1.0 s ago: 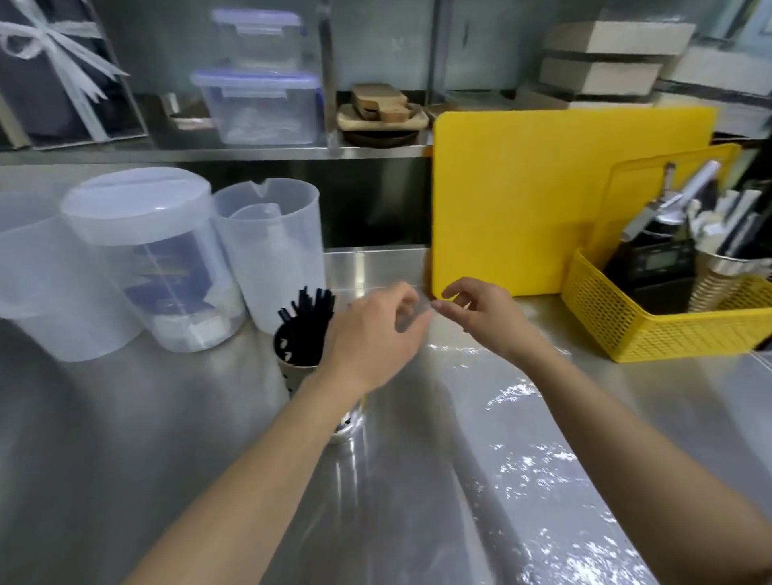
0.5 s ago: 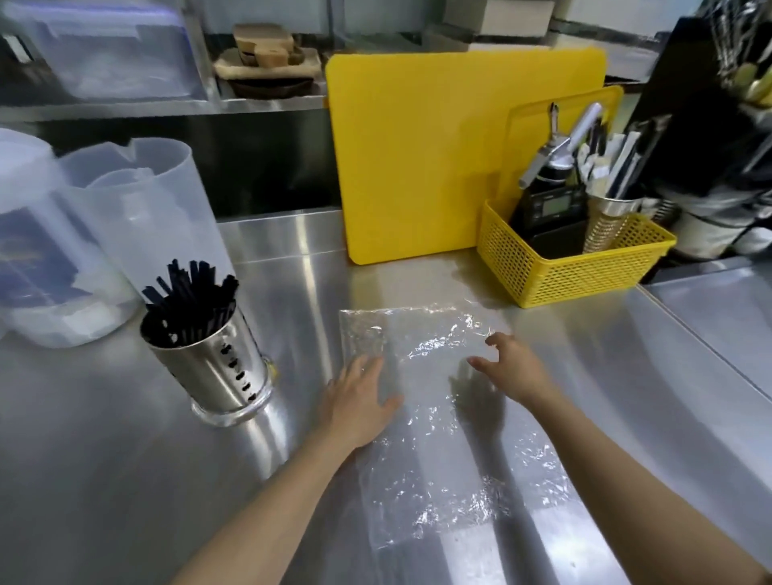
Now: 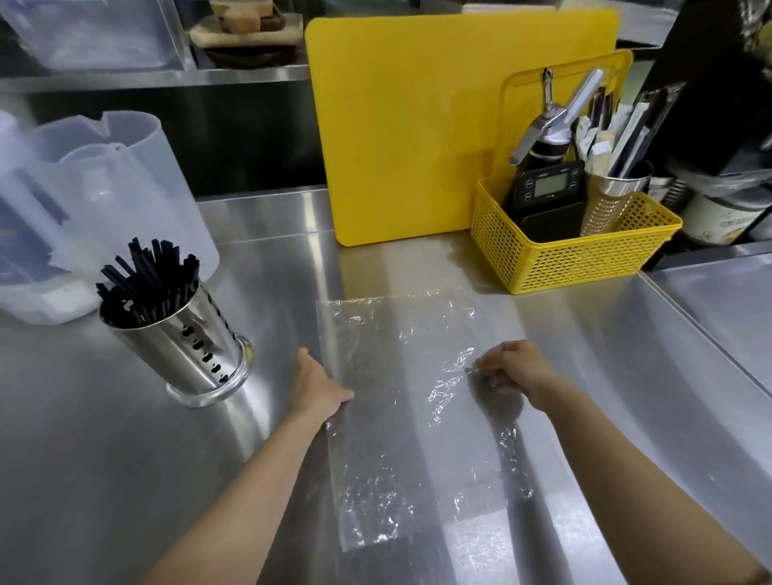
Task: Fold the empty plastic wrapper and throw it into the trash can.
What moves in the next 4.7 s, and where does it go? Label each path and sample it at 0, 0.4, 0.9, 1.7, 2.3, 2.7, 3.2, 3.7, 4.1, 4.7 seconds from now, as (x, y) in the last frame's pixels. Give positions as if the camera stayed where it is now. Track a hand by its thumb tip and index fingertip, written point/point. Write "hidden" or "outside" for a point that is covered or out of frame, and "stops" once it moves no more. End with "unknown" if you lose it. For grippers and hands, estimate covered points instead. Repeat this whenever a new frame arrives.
clear plastic wrapper: (420, 410) (430, 402) (417, 381) (405, 427) (390, 385) (387, 378) (402, 395) (419, 404) (414, 393) (420, 421)
left hand: (354, 393)/(319, 364) (356, 389)/(354, 389) (321, 387)/(342, 382) (338, 391)/(320, 365) (301, 343)/(310, 350) (358, 382)/(355, 380) (337, 385)/(347, 375) (379, 413)/(363, 383) (387, 390)/(372, 378) (368, 421)/(370, 427)
right hand: (480, 366)/(484, 367) (494, 367)/(491, 370) (504, 373)/(496, 373) (468, 359)/(467, 343) (422, 361)/(430, 347) (431, 365)/(448, 362) (448, 368)/(441, 363) (458, 365)/(448, 332) (446, 386)/(442, 381) (462, 405)/(450, 400)

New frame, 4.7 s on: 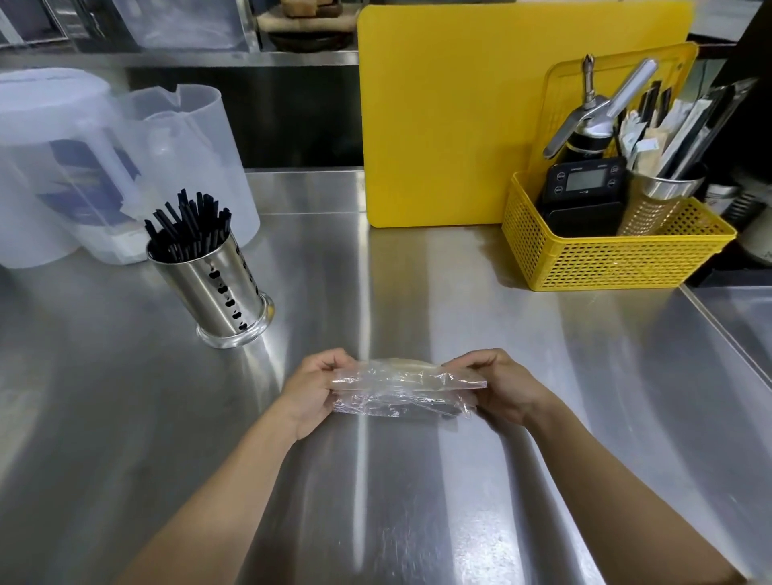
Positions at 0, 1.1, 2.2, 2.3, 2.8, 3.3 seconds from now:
clear plastic wrapper: (407, 387) (391, 540) outside outside outside outside
left hand: (360, 380)/(356, 381) (342, 535)/(326, 519) outside outside outside outside
right hand: (455, 384)/(442, 376) (470, 548)/(483, 565) outside outside outside outside

